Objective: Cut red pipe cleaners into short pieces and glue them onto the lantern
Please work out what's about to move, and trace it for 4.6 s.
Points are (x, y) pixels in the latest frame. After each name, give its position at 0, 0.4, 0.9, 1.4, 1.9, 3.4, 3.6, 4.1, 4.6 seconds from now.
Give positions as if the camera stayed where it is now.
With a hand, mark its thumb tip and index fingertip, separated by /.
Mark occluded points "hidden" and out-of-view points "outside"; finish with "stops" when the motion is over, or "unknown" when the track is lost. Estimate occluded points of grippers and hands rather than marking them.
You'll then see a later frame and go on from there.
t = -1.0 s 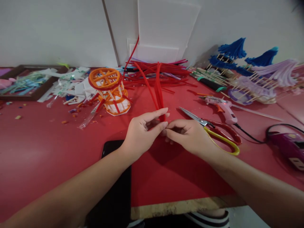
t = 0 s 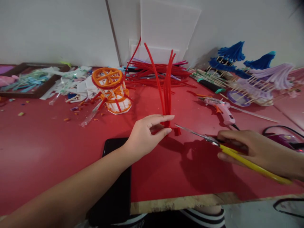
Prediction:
bunch of red pipe cleaners: (166, 95) (172, 99) (175, 102) (172, 106) (168, 106) (157, 98) (157, 98) (158, 98) (161, 96)
scissors with yellow and red handles: (219, 145) (214, 147) (219, 141) (214, 141) (212, 141) (206, 123) stops
left hand: (171, 129)/(175, 117) (170, 134)/(177, 123) (174, 137)/(181, 125) (175, 139)/(180, 125) (176, 139)/(178, 122) (167, 129)/(165, 107) (171, 131)/(165, 108) (174, 133)/(166, 109) (162, 111)/(169, 107)
right hand: (211, 151)/(223, 150) (204, 156)/(222, 153) (205, 136)/(227, 140) (207, 151)/(226, 142) (205, 153)/(223, 146) (168, 126)/(165, 126) (169, 126)/(169, 129) (176, 113)/(177, 116) (175, 115)/(169, 112)

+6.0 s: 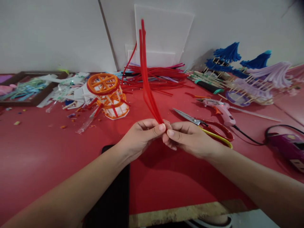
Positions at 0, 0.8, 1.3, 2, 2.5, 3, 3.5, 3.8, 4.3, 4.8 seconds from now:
bunch of red pipe cleaners: (148, 94) (138, 98) (138, 98) (142, 96) (146, 97) (143, 95) (142, 99) (146, 97) (144, 86) (147, 88)
left hand: (170, 125)/(164, 133) (167, 126)/(168, 129) (165, 122)/(160, 127) (168, 125)/(162, 132) (167, 124)/(162, 131) (166, 125)/(162, 131) (166, 126)/(164, 138) (167, 125)/(165, 134) (164, 120)/(161, 126) (164, 119)/(161, 127)
right hand: (165, 132)/(164, 140) (193, 116)/(203, 129) (166, 133)/(167, 132) (170, 132)/(169, 137) (167, 133)/(168, 134) (167, 133)/(168, 134) (169, 131)/(165, 143) (164, 132)/(165, 140) (167, 128)/(162, 131) (166, 127)/(164, 124)

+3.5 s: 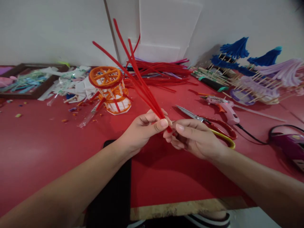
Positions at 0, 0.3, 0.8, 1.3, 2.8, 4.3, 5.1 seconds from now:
bunch of red pipe cleaners: (146, 93) (150, 90) (148, 79) (150, 81) (158, 90) (161, 83) (160, 94)
left hand: (170, 121)/(168, 133) (171, 120)/(168, 130) (168, 115)/(164, 121) (168, 115)/(164, 122) (173, 120)/(165, 127) (171, 122)/(164, 112) (169, 121)/(155, 112)
right hand: (174, 127)/(168, 138) (168, 127)/(168, 135) (170, 124)/(165, 126) (169, 123)/(167, 119) (172, 131)/(166, 133) (166, 126)/(168, 132) (169, 128)/(167, 129)

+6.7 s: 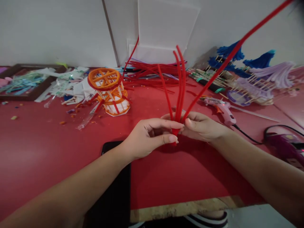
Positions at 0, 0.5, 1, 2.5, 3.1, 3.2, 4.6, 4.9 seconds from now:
bunch of red pipe cleaners: (180, 100) (182, 98) (153, 100) (155, 95) (163, 94) (165, 94) (174, 104) (175, 104)
scissors with yellow and red handles: hidden hidden (212, 125) (212, 125) (215, 127) (224, 134) (221, 148) (222, 149)
left hand: (179, 138)/(182, 127) (181, 141)/(188, 135) (169, 120)/(169, 111) (171, 126)/(172, 115) (173, 134)/(179, 118) (174, 134)/(178, 118) (183, 149)/(189, 131) (183, 148)/(188, 132)
right hand: (184, 123)/(169, 131) (177, 124)/(177, 126) (170, 131)/(171, 130) (189, 119)/(193, 121) (212, 133)/(217, 133) (217, 140)/(221, 141) (215, 153)/(228, 159) (213, 159)/(227, 156)

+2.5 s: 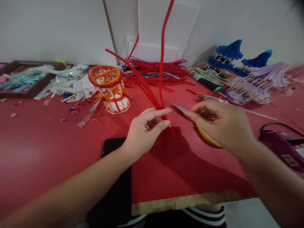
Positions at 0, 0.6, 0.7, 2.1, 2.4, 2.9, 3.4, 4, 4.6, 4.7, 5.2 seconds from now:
bunch of red pipe cleaners: (155, 93) (163, 92) (164, 92) (174, 102) (174, 102) (178, 100) (157, 93) (152, 90) (155, 87) (155, 87) (157, 89)
scissors with yellow and red handles: (199, 124) (213, 125) (220, 131) (218, 143) (219, 145) (218, 144) (211, 129) (199, 123) (222, 128) stops
left hand: (170, 123)/(171, 112) (173, 131)/(178, 115) (173, 131)/(177, 116) (182, 145)/(187, 128) (182, 144)/(187, 129) (181, 146)/(188, 129) (168, 126)/(169, 110) (163, 124)/(163, 109) (166, 124)/(166, 109) (166, 124)/(165, 109) (159, 110)/(168, 107)
right hand: (188, 116)/(191, 119) (210, 131)/(214, 131) (214, 137)/(218, 138) (212, 148)/(224, 155) (210, 154)/(223, 152) (207, 156)/(227, 155) (203, 130)/(219, 136) (203, 121)/(199, 119) (171, 120)/(170, 120) (175, 115)/(177, 115) (175, 115)/(175, 111)

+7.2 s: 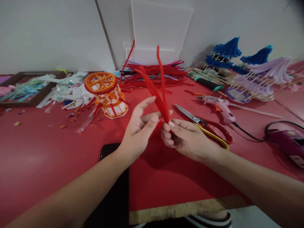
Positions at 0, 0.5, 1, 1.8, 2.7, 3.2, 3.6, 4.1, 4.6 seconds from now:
bunch of red pipe cleaners: (160, 98) (154, 95) (148, 98) (152, 102) (144, 100) (147, 97) (148, 98) (148, 100) (147, 102)
left hand: (160, 117)/(156, 100) (168, 124)/(166, 125) (165, 119)/(161, 125) (166, 121)/(162, 125) (164, 117)/(156, 122) (167, 120)/(162, 123) (167, 120)/(160, 124) (166, 119)/(160, 124) (165, 120)/(158, 125)
right hand: (166, 122)/(167, 132) (162, 129)/(163, 138) (167, 130)/(166, 130) (166, 131)/(165, 131) (171, 124)/(168, 126) (165, 127)/(167, 127) (166, 129)/(163, 129) stops

